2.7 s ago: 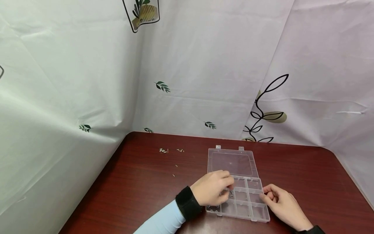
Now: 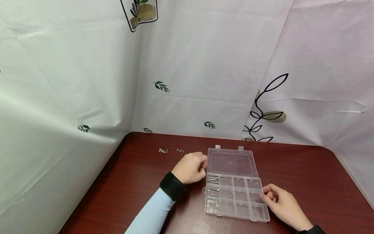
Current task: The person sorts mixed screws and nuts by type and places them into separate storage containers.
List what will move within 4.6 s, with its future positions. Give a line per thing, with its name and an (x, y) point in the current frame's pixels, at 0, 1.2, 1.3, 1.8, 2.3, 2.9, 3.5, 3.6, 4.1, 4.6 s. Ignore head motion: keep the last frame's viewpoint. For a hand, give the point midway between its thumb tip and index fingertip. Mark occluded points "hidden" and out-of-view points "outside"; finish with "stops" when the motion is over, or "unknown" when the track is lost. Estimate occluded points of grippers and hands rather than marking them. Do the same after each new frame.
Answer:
left hand: (202, 170) (229, 187) (224, 184) (190, 176) (174, 178) (173, 177) (174, 178) (173, 179) stops

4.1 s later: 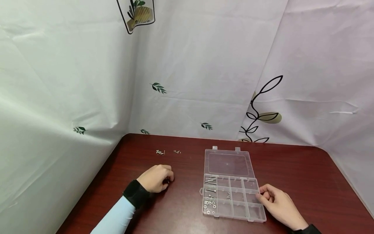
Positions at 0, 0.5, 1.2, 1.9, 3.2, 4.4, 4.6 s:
small silver screw: (169, 181) hidden hidden (223, 192) stops
left hand: (169, 184) (170, 182) (209, 185) (220, 180) (176, 152) (181, 155) (192, 160)

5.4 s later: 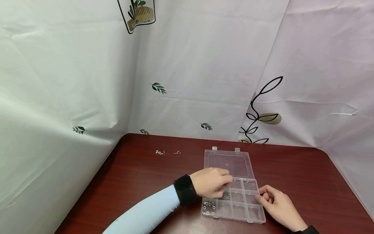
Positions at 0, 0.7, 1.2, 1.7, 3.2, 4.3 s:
left hand: (226, 191) (205, 165) (182, 155) (176, 156) (223, 175) (182, 151)

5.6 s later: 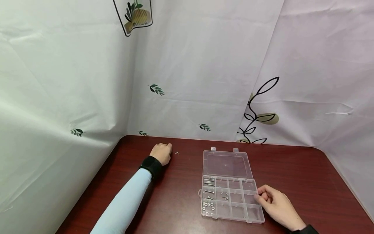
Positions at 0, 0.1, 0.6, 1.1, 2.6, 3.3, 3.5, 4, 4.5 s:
left hand: (169, 153) (172, 154) (201, 164) (224, 177) (179, 154) (177, 154) (176, 154) (190, 164) (218, 195)

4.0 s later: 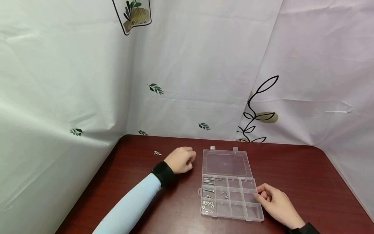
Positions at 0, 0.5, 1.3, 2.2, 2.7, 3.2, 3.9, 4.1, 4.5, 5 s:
left hand: (189, 163) (217, 194) (213, 181) (176, 154) (176, 156) (189, 164) (223, 203) (228, 210) (227, 195) (194, 158)

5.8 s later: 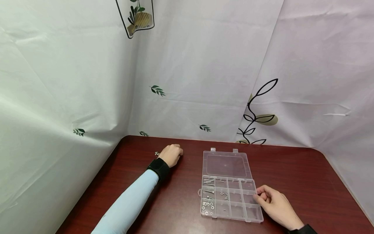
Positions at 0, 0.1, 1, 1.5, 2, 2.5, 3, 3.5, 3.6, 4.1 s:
left hand: (181, 156) (181, 156) (205, 181) (221, 205) (230, 210) (198, 169) (168, 152) (156, 155) stops

